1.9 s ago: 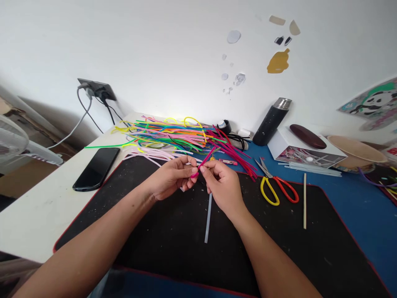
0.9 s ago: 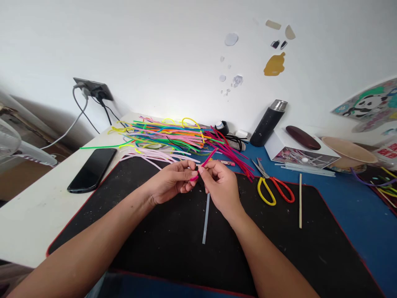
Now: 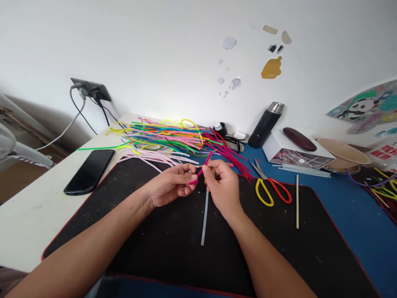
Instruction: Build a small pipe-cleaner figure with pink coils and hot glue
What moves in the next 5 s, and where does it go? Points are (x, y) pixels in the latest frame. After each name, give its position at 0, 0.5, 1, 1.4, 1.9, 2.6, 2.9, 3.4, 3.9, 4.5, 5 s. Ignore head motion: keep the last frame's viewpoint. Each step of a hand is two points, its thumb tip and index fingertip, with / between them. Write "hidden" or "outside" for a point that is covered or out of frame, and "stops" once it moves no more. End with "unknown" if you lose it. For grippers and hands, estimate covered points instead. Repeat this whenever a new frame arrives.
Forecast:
magenta pipe cleaner with coiled end: (202, 170) (202, 171) (203, 172) (203, 174) (204, 176) (201, 165) (204, 165) (206, 164) (206, 164) (204, 166) (201, 154)
left hand: (201, 178)/(195, 173) (202, 179)/(195, 175) (202, 180)/(195, 176) (203, 183)/(195, 177) (204, 184)/(196, 179) (199, 174)/(195, 174) (197, 169)/(196, 172) (200, 170)/(195, 168) (199, 170)/(193, 168) (196, 167)/(192, 166) (186, 160)/(186, 159)
right hand: (203, 165)/(205, 171) (203, 164)/(206, 169) (205, 163)/(208, 168) (206, 162)/(207, 164) (210, 161)/(204, 164) (197, 169)/(196, 174) (199, 167)/(201, 176) (201, 166)/(204, 175) (201, 167)/(203, 175) (201, 168)/(200, 174) (218, 160)/(216, 163)

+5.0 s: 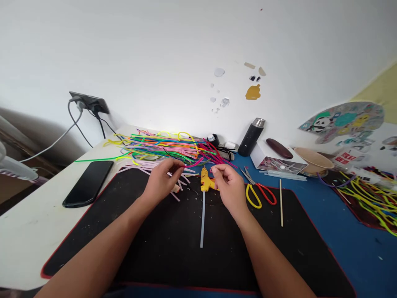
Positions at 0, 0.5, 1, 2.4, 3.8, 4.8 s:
magenta pipe cleaner with coiled end: (198, 163) (194, 165) (195, 165) (189, 160) (197, 169) (197, 169)
right hand: (214, 168)/(211, 171) (218, 191)/(214, 182) (214, 188)/(210, 180) (199, 183)/(197, 191) (203, 187)/(202, 196) (205, 188)/(206, 197)

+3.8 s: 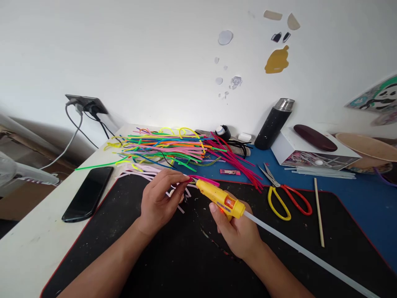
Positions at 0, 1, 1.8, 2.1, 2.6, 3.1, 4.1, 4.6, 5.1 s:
magenta pipe cleaner with coiled end: (201, 178) (202, 179) (203, 181) (204, 181) (203, 180) (203, 180) (202, 177) (202, 177) (185, 159)
left hand: (185, 181)/(190, 180) (187, 184)/(193, 182) (186, 185)/(193, 183) (186, 186)/(193, 184) (186, 184)/(193, 183) (186, 184)/(193, 183) (187, 183)/(192, 183) (185, 181)/(187, 180) (180, 170)/(177, 169)
right hand: (210, 202)/(211, 212) (212, 204)/(215, 215) (212, 204)/(218, 219) (212, 204)/(216, 218) (212, 205)/(217, 218) (213, 204)/(220, 220) (214, 204)/(223, 221) (214, 203)/(221, 218) (215, 198)/(218, 209)

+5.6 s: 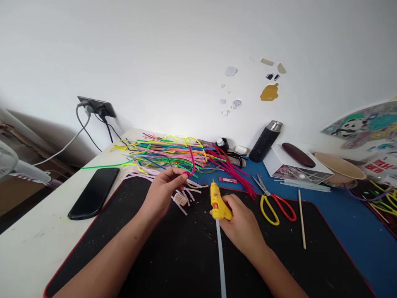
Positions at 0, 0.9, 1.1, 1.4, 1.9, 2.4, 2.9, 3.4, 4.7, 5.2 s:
magenta pipe cleaner with coiled end: (193, 166) (203, 172) (205, 174) (206, 174) (208, 175) (206, 175) (204, 176) (202, 177) stops
yellow hot glue gun: (218, 204) (212, 213) stops
left hand: (190, 174)/(186, 176) (198, 182)/(195, 183) (200, 184)/(197, 184) (201, 185)/(198, 185) (204, 187)/(200, 188) (204, 189)/(200, 189) (205, 191)/(200, 190) (206, 191)/(201, 192) stops
right hand: (218, 210)/(219, 206) (210, 193)/(208, 191) (205, 183)/(204, 184) (205, 181)/(205, 185) (205, 181)/(206, 186) (204, 179)/(205, 185) (202, 180)/(204, 187) stops

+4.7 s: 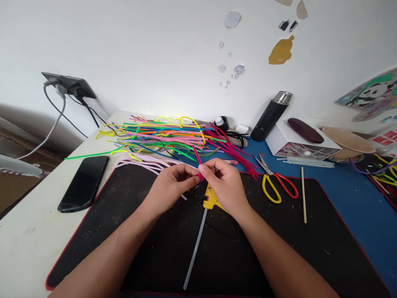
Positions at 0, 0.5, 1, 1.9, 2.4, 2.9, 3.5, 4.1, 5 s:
left hand: (204, 177)/(200, 179) (204, 177)/(200, 179) (205, 177)/(200, 178) (205, 179)/(199, 180) (204, 180)/(199, 180) (203, 180)/(201, 181) (205, 180)/(201, 180) (197, 168)/(193, 168) (200, 171)/(195, 170)
right hand: (199, 166)/(202, 174) (199, 165)/(201, 175) (198, 165)/(200, 174) (197, 166)/(199, 174) (198, 165)/(198, 174) (198, 164)/(196, 171) (201, 161)/(198, 165) (201, 167)/(200, 168) (200, 169)/(199, 173)

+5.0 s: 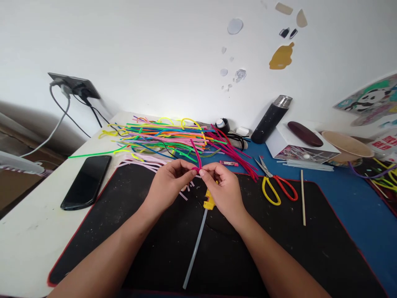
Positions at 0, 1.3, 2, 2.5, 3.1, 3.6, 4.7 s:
magenta pipe cleaner with coiled end: (199, 160) (197, 163) (197, 165) (202, 164) (209, 162) (212, 165) (209, 172)
left hand: (201, 171)/(196, 171) (198, 174)/(199, 176) (198, 174)/(198, 175) (198, 172)/(198, 173) (207, 176)/(199, 172) (204, 175)/(198, 175) (212, 187)/(206, 186)
right hand: (201, 170)/(200, 174) (202, 170)/(201, 174) (201, 171)/(200, 174) (201, 172)/(202, 175) (202, 169)/(204, 175) (207, 168)/(209, 178) (207, 169)/(206, 176)

